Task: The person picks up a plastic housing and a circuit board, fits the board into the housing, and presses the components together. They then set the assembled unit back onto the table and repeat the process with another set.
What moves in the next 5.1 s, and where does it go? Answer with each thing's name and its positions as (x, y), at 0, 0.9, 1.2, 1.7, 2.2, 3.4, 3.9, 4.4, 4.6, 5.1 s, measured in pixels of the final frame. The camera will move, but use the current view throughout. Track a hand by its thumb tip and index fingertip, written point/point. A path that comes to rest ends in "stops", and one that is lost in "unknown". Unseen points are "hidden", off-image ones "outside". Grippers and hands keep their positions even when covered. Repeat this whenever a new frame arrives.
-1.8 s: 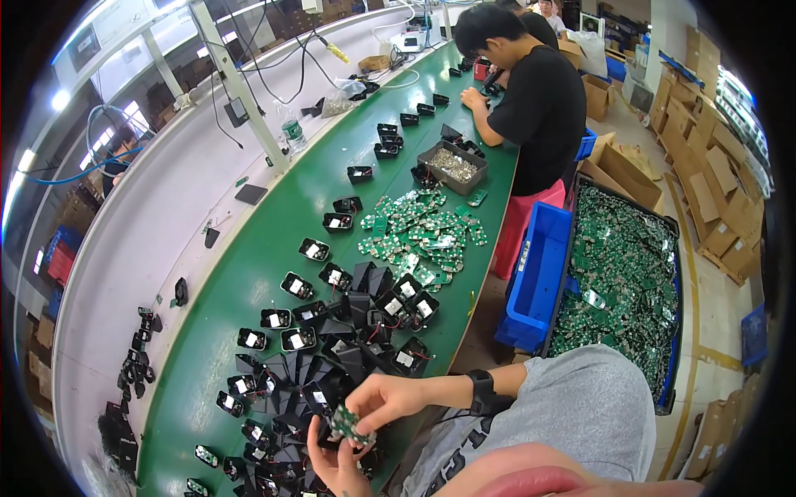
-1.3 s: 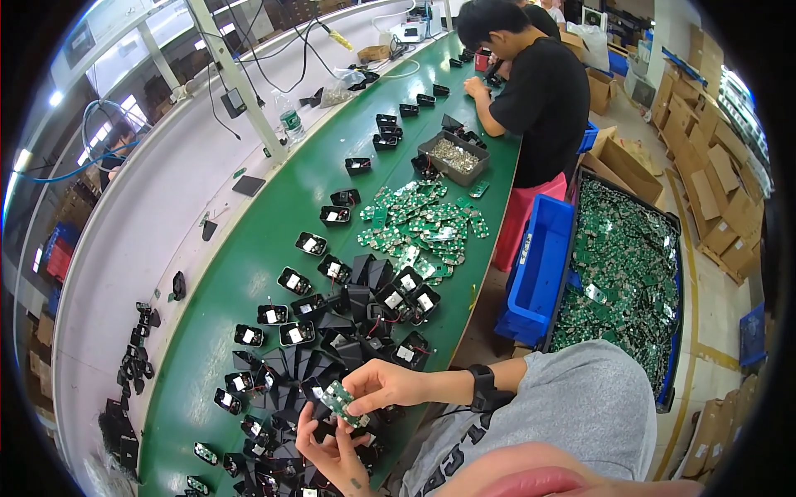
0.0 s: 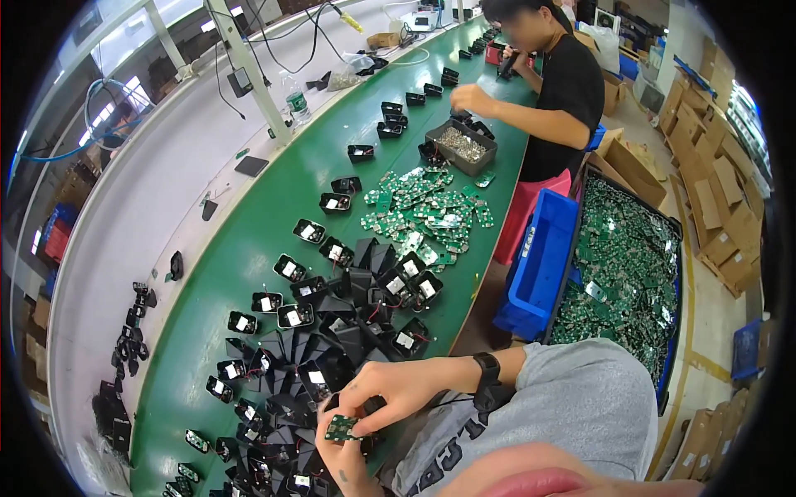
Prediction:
black plastic housing: (348, 416) (317, 403) (321, 403) (319, 407) (313, 406) (316, 420) (318, 420) (321, 416) (319, 403) (322, 406)
green circuit board: (342, 429) (359, 383) (351, 381) (335, 396) (334, 390) (335, 394) (339, 393) (345, 393) (339, 388) (348, 393)
left hand: (360, 425)/(341, 404) (339, 406)/(329, 404) (345, 406)/(333, 402) (345, 412)/(337, 405) (337, 402)/(329, 401) (336, 410)/(323, 409) (338, 411)/(325, 407) (339, 412)/(329, 407) (337, 409)/(327, 402) (337, 411)/(326, 410)
right hand: (361, 434)/(355, 430) (364, 380)/(353, 375) (357, 376)/(348, 368) (359, 391)/(344, 389) (350, 399)/(338, 391) (343, 405)/(338, 406) (347, 399)/(339, 402) (346, 399)/(342, 392) (345, 387)/(343, 379) (353, 392)/(349, 382)

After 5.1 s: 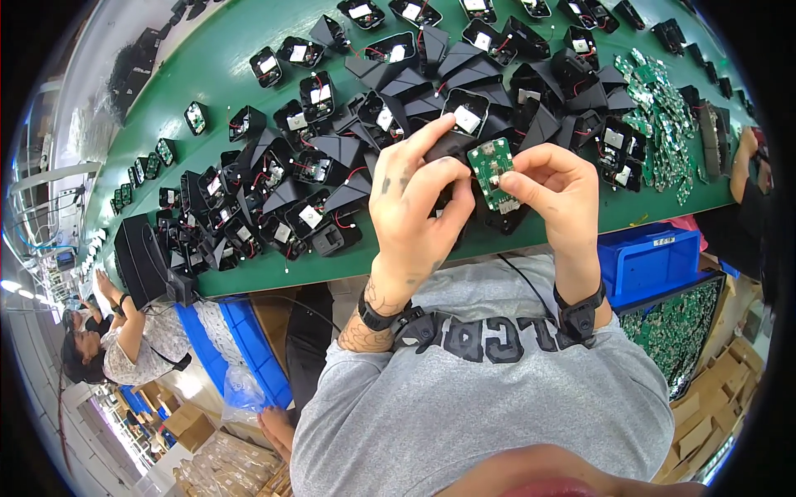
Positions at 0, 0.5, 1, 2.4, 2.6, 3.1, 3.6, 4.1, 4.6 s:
black plastic housing: (450, 159) (469, 168) (491, 176) (478, 164) (474, 161) (475, 186) (489, 192) (498, 193) (496, 189)
green circuit board: (495, 175) (480, 177) (492, 180) (506, 191) (500, 188) (503, 205) (504, 199) (502, 199) (496, 188)
left hand: (458, 179)/(455, 168) (463, 180)/(462, 131) (494, 201)/(473, 130) (491, 209)/(443, 112) (483, 201)/(436, 112) (488, 204)/(480, 144) (486, 199)/(492, 144) (492, 216)/(482, 134) (500, 205)/(471, 126)
right hand: (503, 180)/(508, 166) (486, 190)/(496, 166) (504, 196)/(518, 172) (510, 167)/(514, 135) (520, 173)/(516, 146) (526, 184)/(518, 161) (524, 190)/(518, 164) (521, 189)/(520, 163) (508, 182)/(498, 142)

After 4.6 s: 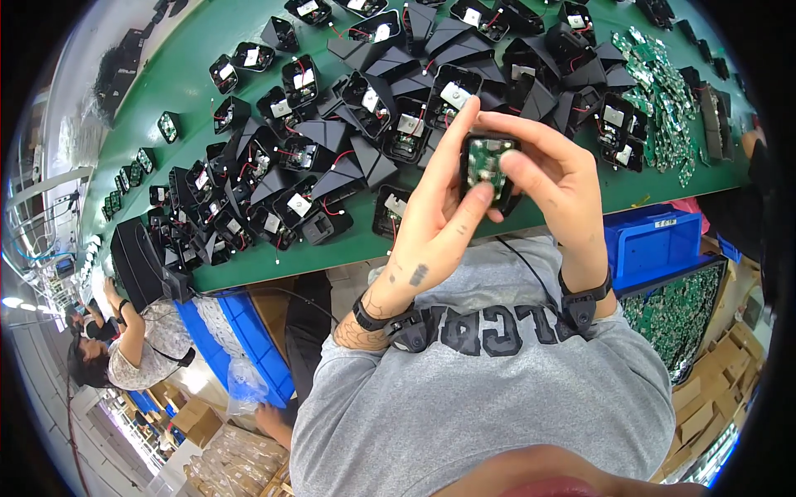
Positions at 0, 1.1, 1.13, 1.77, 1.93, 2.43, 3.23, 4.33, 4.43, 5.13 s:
black plastic housing: (489, 169) (495, 167) (496, 166) (497, 169) (495, 171) (493, 176) (492, 167) (166, 127) stops
green circuit board: (489, 168) (493, 164) (493, 164) (494, 165) (493, 167) (493, 180) (491, 172) (164, 127) stops
black plastic housing: (224, 73) (224, 73) (224, 73) (224, 73) (224, 73) (224, 73) (224, 73) (200, 88) (204, 86) (451, 141)
left hand: (494, 186)/(460, 103) (495, 185)/(472, 117) (497, 186)/(473, 118) (491, 191)/(469, 122) (490, 193)/(469, 123) (490, 201)/(480, 138) (491, 194)/(477, 128) (208, 86)/(189, 90) (211, 87)/(195, 83) (433, 144)/(414, 104)
right hand: (502, 161)/(490, 119) (492, 163)/(479, 119) (495, 163)/(480, 120) (505, 149)/(478, 115) (504, 152)/(478, 114) (513, 158)/(475, 120) (509, 157)/(474, 108) (672, 110)/(681, 105) (651, 110)/(665, 103) (465, 192)/(472, 177)

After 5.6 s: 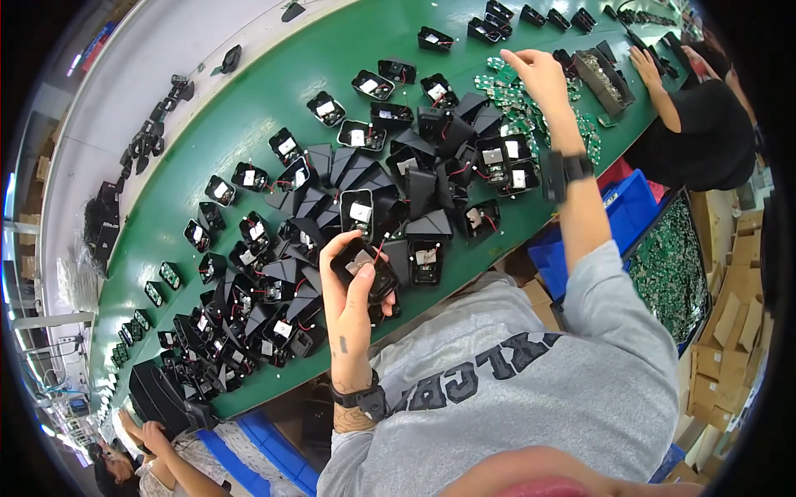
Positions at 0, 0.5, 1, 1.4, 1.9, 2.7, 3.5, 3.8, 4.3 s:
black plastic housing: (363, 270) (335, 266) (350, 277) (344, 268) (347, 252) (344, 252) (346, 261) (359, 263) (330, 247)
green circuit board: (507, 73) (505, 33) (398, 224) (387, 246) (372, 256) (384, 250) (385, 251) (395, 262) (376, 253)
left hand: (370, 265)/(354, 232) (357, 270)/(334, 237) (375, 279)/(345, 244) (373, 270)/(341, 238) (366, 269)/(347, 227) (370, 263)/(341, 226) (370, 271)/(332, 229) (376, 271)/(342, 229) (372, 263)/(313, 220)
right hand: (504, 55)/(519, 63) (520, 37)/(522, 37) (408, 225)/(392, 239) (395, 242)/(385, 234) (392, 255)/(382, 238) (398, 241)/(396, 228) (416, 252)/(410, 245) (421, 259)/(415, 252) (398, 267)/(397, 260)

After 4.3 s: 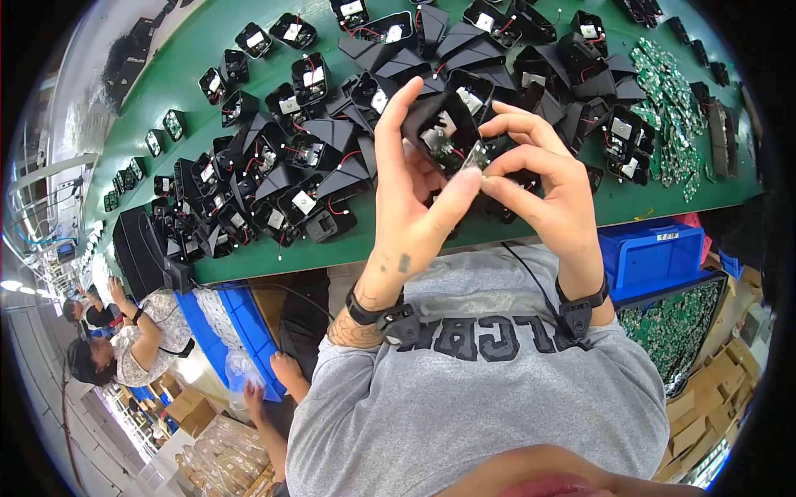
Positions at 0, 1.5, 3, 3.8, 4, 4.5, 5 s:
black plastic housing: (440, 130) (466, 183) (431, 165) (418, 148) (412, 141) (412, 197) (443, 207)
green circuit board: (475, 162) hidden (478, 160) (467, 162) (460, 156) (464, 167) (485, 169)
left hand: (469, 172)/(411, 85) (472, 176)/(454, 119) (467, 174)/(405, 113) (452, 163)/(381, 100) (455, 168)/(395, 105) (463, 178)/(391, 149) (472, 183)/(445, 151)

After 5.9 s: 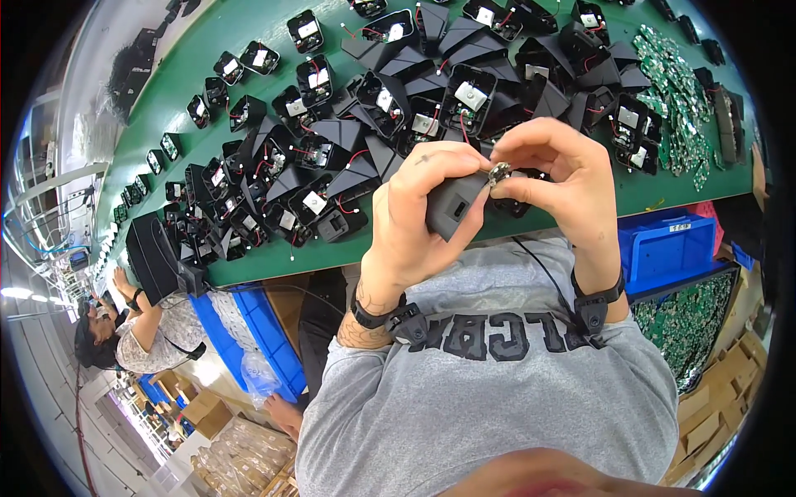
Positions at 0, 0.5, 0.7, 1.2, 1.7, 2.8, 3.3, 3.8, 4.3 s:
black plastic housing: (455, 205) (447, 178) (465, 170) (472, 141) (495, 150) (263, 38) (185, 130) hidden hidden
green circuit board: (500, 174) (494, 189) (507, 162) (492, 152) (494, 157) (266, 33) (183, 128) hidden hidden
black plastic housing: (199, 112) (199, 112) (199, 112) (199, 112) (199, 112) (199, 112) (199, 112) (138, 147) (108, 103)
left hand: (481, 189)/(466, 157) (477, 196)/(430, 130) (477, 187)/(460, 126) (471, 164)/(454, 99) (497, 185)/(469, 103) (277, 65)/(246, 30) (183, 132)/(170, 134) (200, 114)/(193, 117) (176, 134)/(166, 118)
right hand: (503, 180)/(508, 156) (507, 205)/(508, 176) (524, 161)/(516, 148) (505, 157)/(509, 136) (504, 158)/(490, 108) (598, 94)/(593, 62) (701, 122)/(697, 105) (699, 110)/(695, 96) (673, 100)/(677, 93)

